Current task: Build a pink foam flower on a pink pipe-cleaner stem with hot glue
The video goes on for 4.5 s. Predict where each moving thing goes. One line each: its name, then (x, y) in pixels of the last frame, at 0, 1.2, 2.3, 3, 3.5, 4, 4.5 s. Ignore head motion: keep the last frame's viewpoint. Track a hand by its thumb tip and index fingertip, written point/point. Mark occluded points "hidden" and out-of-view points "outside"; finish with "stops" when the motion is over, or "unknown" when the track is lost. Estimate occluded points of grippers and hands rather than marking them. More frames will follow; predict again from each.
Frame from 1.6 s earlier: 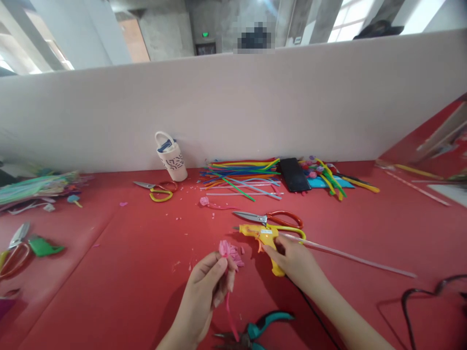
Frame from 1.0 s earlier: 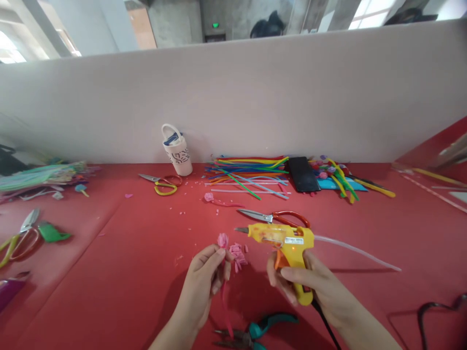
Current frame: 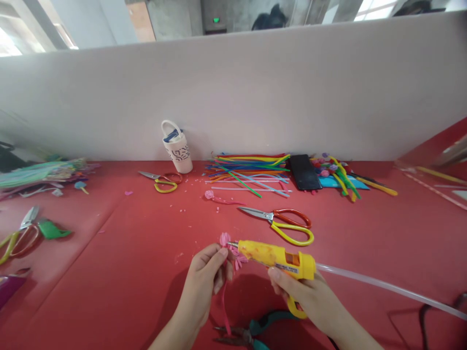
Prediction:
yellow hot glue gun: (284, 261) hidden (270, 236) stops
pink foam flower on pipe-cleaner stem: (225, 242) (219, 238) (223, 240) (229, 244) (238, 252) (238, 254) (241, 266)
pink foam petal: hidden hidden (233, 250) (239, 255) (245, 259) (243, 259) (246, 268)
left hand: (227, 248)/(232, 261) (223, 245)/(229, 257) (225, 246)/(232, 257) (232, 254)/(240, 261) (236, 259)/(240, 275) (240, 262)/(240, 281) (241, 273)/(242, 289)

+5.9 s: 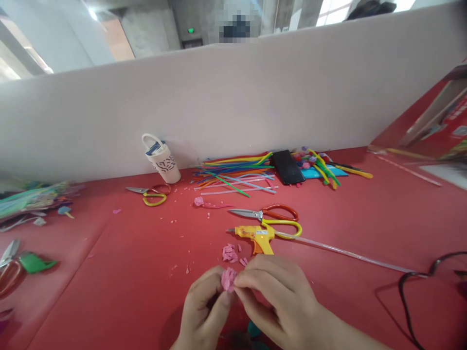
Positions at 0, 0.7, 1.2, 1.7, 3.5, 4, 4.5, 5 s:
pink foam flower on pipe-cleaner stem: (228, 281) (227, 315) (239, 315) (252, 314) (224, 236) (221, 260) (226, 255) (224, 251)
left hand: (231, 286)/(232, 305) (229, 313)/(240, 310) (240, 323)/(249, 323) (254, 326)/(251, 337) (214, 233)/(216, 264) unknown
right hand: (244, 286)/(237, 290) (244, 317)/(228, 294) (260, 343)/(240, 310) (271, 324)/(268, 329) (244, 251)/(232, 238) (230, 262)/(217, 256) (234, 258)/(223, 257) (246, 256)/(229, 234)

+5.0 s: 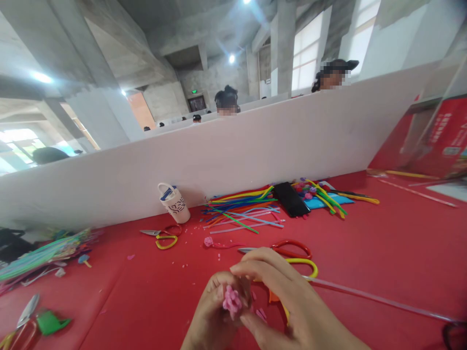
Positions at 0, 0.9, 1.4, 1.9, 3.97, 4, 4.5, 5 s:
pink foam flower on pipe-cleaner stem: (232, 300) (234, 288) (236, 292) (242, 295) (242, 311) (242, 311) (244, 312) (242, 305)
left hand: (225, 291)/(232, 299) (230, 281)/(235, 299) (232, 281)/(236, 297) (236, 283)/(242, 299) unknown
right hand: (253, 306)/(233, 283) (254, 289)/(248, 303) (253, 292)/(244, 299) (261, 273)/(252, 286) (256, 312)/(247, 321) (257, 312)/(247, 321) (257, 312)/(246, 315) (251, 306)/(243, 309)

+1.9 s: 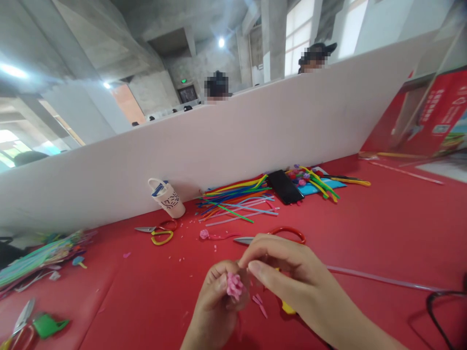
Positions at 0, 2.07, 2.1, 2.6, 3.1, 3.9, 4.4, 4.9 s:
pink foam flower on pipe-cleaner stem: (234, 287) (233, 303) (233, 303) (235, 304) (235, 296) (240, 273) (238, 275) (227, 265)
right hand: (252, 263)/(243, 278) (249, 302)/(237, 314) (249, 303)/(238, 314) (249, 303)/(236, 308) (243, 297)/(233, 303) (251, 272)/(239, 269) (245, 280)/(240, 269) (246, 282)/(229, 260)

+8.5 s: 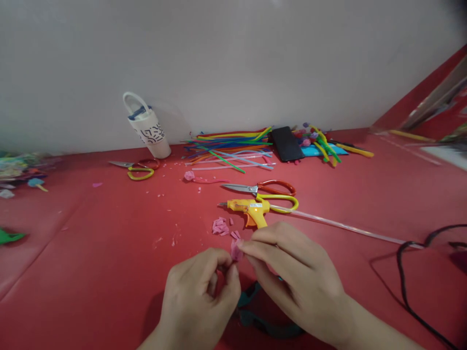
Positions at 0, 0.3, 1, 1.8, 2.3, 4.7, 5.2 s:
yellow hot glue gun: (253, 209) (253, 209) (253, 209) (253, 209) (253, 209) (281, 264) (277, 263)
pink foam flower on pipe-cleaner stem: (236, 251) (237, 251) (238, 248) (231, 267) (232, 259) (202, 229) (202, 229)
left hand: (227, 269)/(233, 279) (229, 267)/(233, 277) (228, 263)/(232, 271) (219, 267)/(231, 254) (218, 259)/(231, 256) (206, 239)/(198, 249) (207, 238)/(198, 248)
right hand: (256, 257)/(238, 251) (253, 257)/(240, 256) (255, 254)/(242, 255) (265, 275)/(255, 285) (267, 243)/(262, 262) (250, 277)/(243, 260) unknown

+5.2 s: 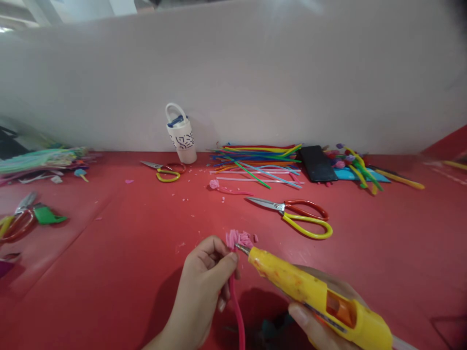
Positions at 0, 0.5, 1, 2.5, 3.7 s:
yellow hot glue gun: (318, 297) (313, 295) (296, 232) stops
pink foam flower on pipe-cleaner stem: (232, 241) (231, 238) (229, 234) (249, 249) (263, 267)
left hand: (237, 252)/(227, 262) (231, 251)/(224, 263) (233, 241)/(225, 252) (255, 264)/(259, 267) (263, 284)/(257, 288)

